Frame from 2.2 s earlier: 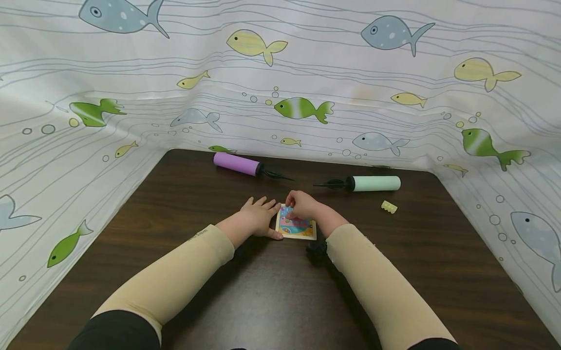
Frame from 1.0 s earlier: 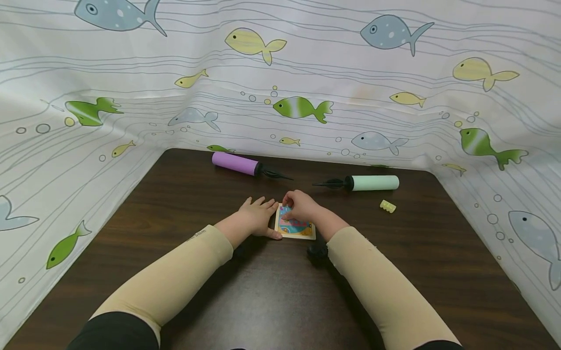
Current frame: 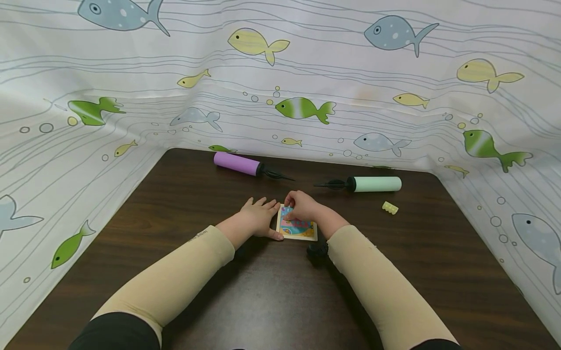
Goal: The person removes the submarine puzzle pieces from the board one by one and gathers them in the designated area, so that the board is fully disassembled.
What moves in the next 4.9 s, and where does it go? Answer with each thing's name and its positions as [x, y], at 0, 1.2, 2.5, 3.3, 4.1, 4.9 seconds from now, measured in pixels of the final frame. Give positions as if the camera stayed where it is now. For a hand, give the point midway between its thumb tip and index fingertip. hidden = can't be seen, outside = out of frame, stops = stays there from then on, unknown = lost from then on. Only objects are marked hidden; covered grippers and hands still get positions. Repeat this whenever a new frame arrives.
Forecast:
blue corner puzzle piece with purple mark: [288, 211] [289, 208] [335, 216] stops
right hand: [280, 214] [286, 205] [332, 213] [318, 204] [287, 215] [287, 216]

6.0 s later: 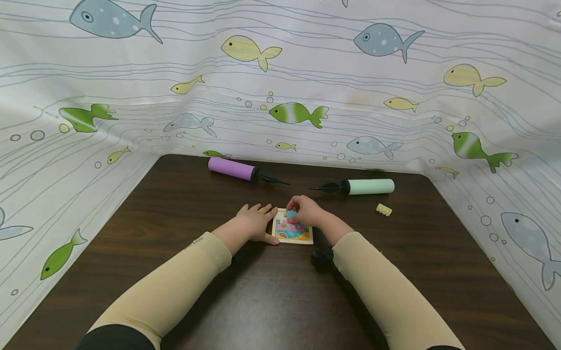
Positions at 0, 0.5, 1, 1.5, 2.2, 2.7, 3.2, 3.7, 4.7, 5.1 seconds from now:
blue edge puzzle piece with two tabs: [292, 214] [291, 214] [291, 213] [325, 208] [355, 222] stops
right hand: [283, 217] [286, 213] [288, 210] [323, 206] [354, 220] [353, 217] [327, 210] [299, 216] [295, 221] [295, 216]

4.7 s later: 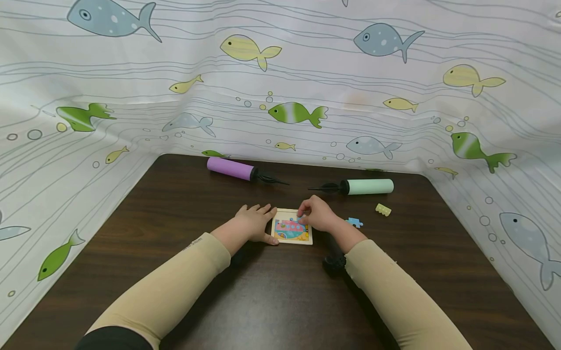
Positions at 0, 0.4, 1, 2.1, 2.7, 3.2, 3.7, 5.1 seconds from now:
light blue corner puzzle piece: [302, 218] [303, 215] [303, 215] [376, 224] [380, 229] stops
right hand: [294, 221] [295, 217] [298, 211] [373, 218] [378, 224] [376, 227] [374, 223] [277, 225]

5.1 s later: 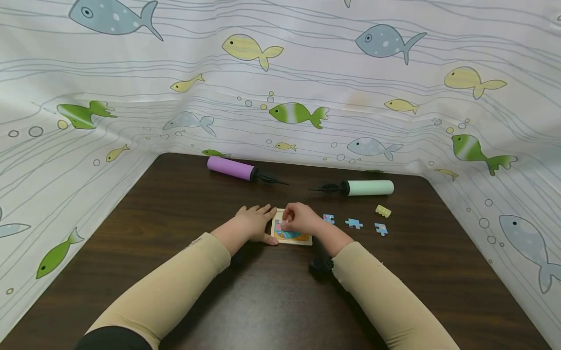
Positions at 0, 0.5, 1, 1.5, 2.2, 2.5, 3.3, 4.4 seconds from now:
pink and blue notched puzzle piece: [280, 226] [281, 224] [283, 223] [295, 220] [333, 239] stops
right hand: [277, 226] [278, 223] [279, 221] [294, 219] [333, 237] [332, 237] [305, 227] [287, 225]

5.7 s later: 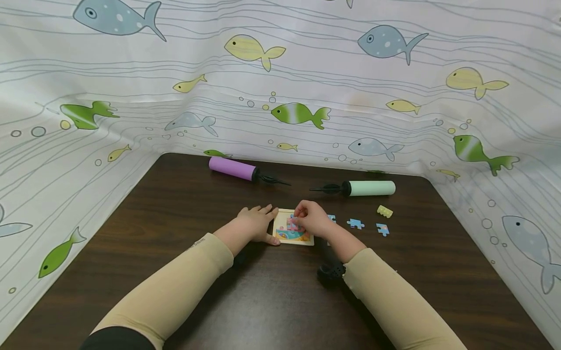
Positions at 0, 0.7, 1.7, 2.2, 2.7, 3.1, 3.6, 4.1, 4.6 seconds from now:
pink cross-shaped puzzle piece: [294, 223] [313, 230] [360, 243] [358, 244] [357, 248] hidden hidden hidden hidden
right hand: [289, 220] [311, 226] [358, 240] [356, 240] [320, 224] [297, 227] [297, 228] [296, 226] [298, 222]

